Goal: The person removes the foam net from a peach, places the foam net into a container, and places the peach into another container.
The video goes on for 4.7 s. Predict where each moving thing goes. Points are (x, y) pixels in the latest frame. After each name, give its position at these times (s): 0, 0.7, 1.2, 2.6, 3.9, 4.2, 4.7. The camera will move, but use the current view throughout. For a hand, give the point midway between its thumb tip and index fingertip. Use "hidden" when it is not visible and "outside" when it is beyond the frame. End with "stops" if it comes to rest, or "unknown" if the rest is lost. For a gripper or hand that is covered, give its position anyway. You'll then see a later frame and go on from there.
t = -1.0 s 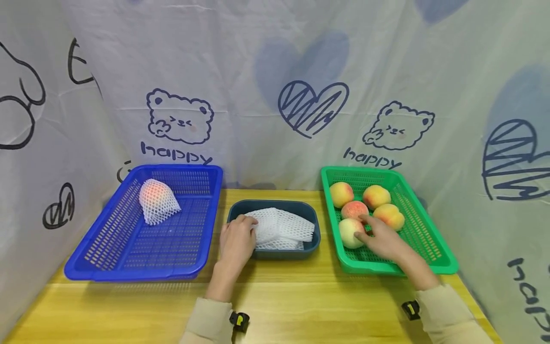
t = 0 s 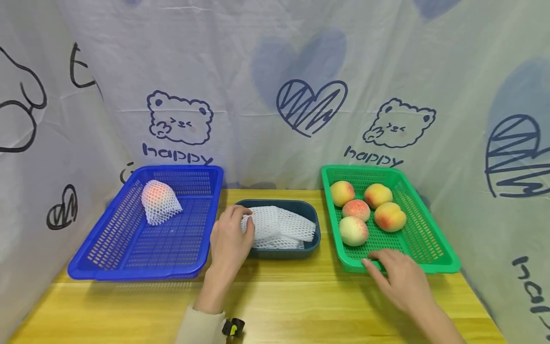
pink-red peach: (156, 195) (156, 195) hidden (161, 194) (159, 163) (161, 153) (167, 148)
white foam net sleeve: (161, 202) (161, 202) (161, 202) (167, 200) (166, 172) (166, 163) (171, 158)
left hand: (250, 214) (206, 195) (183, 167) (167, 187) (165, 157) (164, 147) (173, 142)

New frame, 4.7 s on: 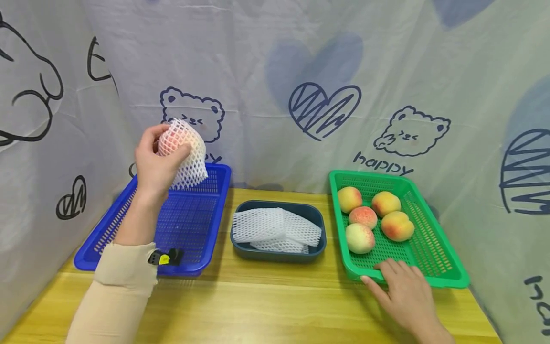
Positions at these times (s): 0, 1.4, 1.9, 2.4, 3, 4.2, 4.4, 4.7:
pink-red peach: (179, 145) (262, 258) (272, 289) (274, 291) (273, 288) stops
white foam net sleeve: (185, 155) (263, 268) (268, 297) (269, 297) (267, 296) (260, 293) stops
left hand: (185, 139) (268, 256) (277, 287) (280, 287) (281, 281) (207, 248) (190, 252) (177, 260)

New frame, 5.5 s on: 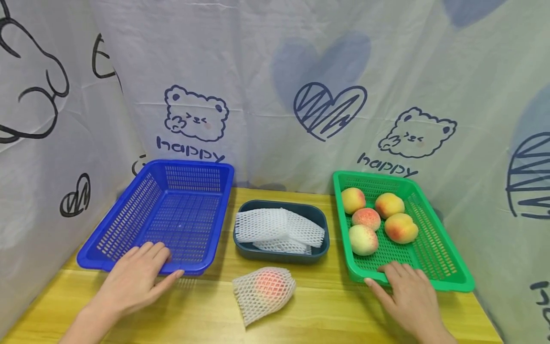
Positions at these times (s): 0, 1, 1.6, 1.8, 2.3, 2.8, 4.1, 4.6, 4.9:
pink-red peach: (272, 286) (272, 286) (272, 286) (272, 286) (272, 286) (272, 287) (269, 287) (276, 268) (286, 249)
white foam net sleeve: (263, 293) (263, 293) (263, 293) (263, 293) (263, 293) (259, 295) (257, 295) (262, 271) (272, 250)
right hand: (364, 273) (366, 253) (332, 247) (316, 248) (281, 260) (262, 278) (256, 284) (260, 262) (269, 245)

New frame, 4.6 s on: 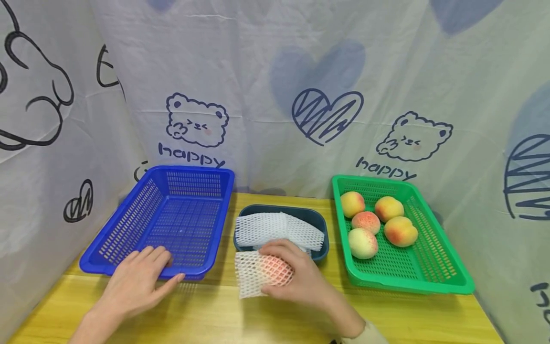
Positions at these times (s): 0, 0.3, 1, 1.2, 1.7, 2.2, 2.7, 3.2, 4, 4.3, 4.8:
pink-red peach: (276, 270) (285, 252) (300, 230) (300, 230) (295, 233) (291, 234) (285, 236) (281, 231) (270, 220) (271, 221) (274, 223)
white foam net sleeve: (262, 273) (271, 253) (286, 227) (287, 227) (283, 229) (279, 231) (276, 232) (275, 232) (263, 222) (264, 223) (269, 227)
left hand: (180, 269) (179, 268) (184, 266) (198, 251) (232, 216) (270, 214) (280, 223) (277, 219) (261, 209) (262, 210) (268, 214)
right hand: (260, 265) (269, 248) (285, 224) (286, 224) (280, 229) (276, 231) (271, 234) (275, 232) (289, 225) (288, 224) (290, 220)

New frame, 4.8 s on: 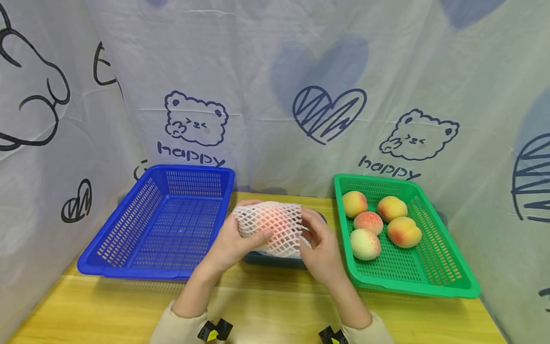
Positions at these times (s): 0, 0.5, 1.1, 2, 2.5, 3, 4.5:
pink-red peach: (274, 225) (280, 227) (283, 227) (287, 225) (294, 222) (311, 213) (413, 255)
white foam net sleeve: (269, 228) (275, 230) (275, 231) (270, 225) (263, 221) (253, 212) (285, 231)
left hand: (267, 216) (271, 218) (271, 217) (265, 217) (256, 212) (245, 205) (277, 213)
right hand: (290, 222) (283, 230) (286, 228) (290, 222) (294, 217) (314, 208) (405, 242)

